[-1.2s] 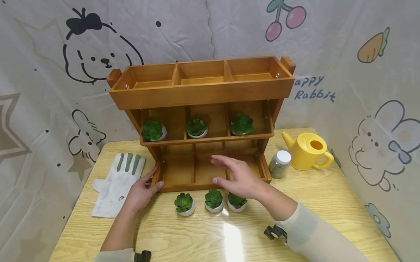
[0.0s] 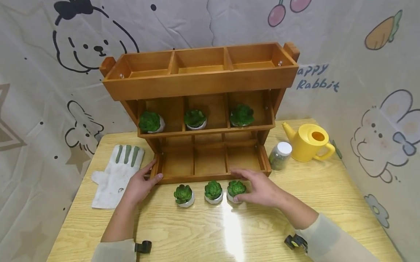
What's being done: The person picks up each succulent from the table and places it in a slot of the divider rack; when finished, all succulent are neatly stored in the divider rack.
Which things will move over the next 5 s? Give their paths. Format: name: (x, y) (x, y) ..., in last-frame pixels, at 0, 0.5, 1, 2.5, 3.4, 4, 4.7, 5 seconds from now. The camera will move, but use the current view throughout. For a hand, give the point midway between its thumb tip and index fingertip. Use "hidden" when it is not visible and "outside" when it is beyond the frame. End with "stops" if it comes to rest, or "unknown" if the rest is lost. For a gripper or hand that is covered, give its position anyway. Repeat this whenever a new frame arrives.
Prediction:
green succulent in white pot: (236, 191) (236, 191) (236, 191) (240, 169) (239, 161) stops
right hand: (231, 183) (232, 188) (234, 189) (238, 168) (236, 159) stops

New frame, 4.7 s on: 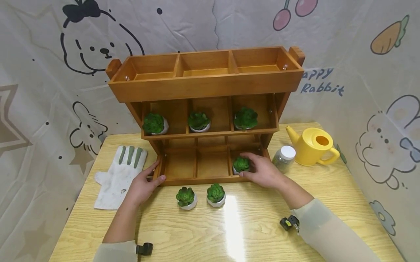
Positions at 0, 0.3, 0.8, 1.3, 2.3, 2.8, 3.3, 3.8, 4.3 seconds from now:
right hand: (239, 163) (238, 162) (236, 161) (227, 167) (216, 185) (212, 189) stops

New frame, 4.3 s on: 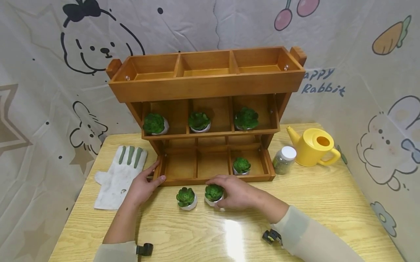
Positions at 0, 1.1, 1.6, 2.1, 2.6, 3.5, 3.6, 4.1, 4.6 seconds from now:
green succulent in white pot: (214, 195) (209, 177) (207, 170) stops
right hand: (210, 192) (205, 176) (203, 168) (201, 164) (201, 166) (202, 165) (202, 165) (201, 166) (197, 173)

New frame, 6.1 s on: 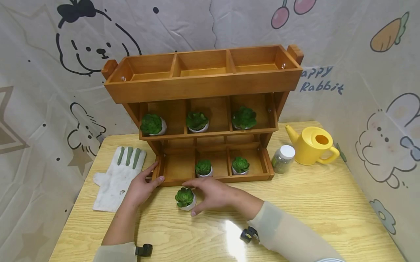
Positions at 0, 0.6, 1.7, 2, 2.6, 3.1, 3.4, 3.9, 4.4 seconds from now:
green succulent in white pot: (185, 199) (185, 199) (185, 199) (182, 195) (176, 185) (172, 176) (169, 172) (169, 167) (168, 168)
right hand: (187, 196) (185, 197) (184, 195) (182, 192) (177, 181) (173, 172) (170, 169) (170, 164) (168, 165)

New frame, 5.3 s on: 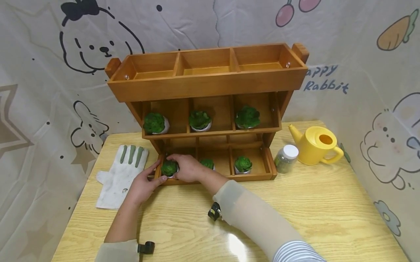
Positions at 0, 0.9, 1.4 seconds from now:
right hand: (171, 166) (174, 165) (185, 166)

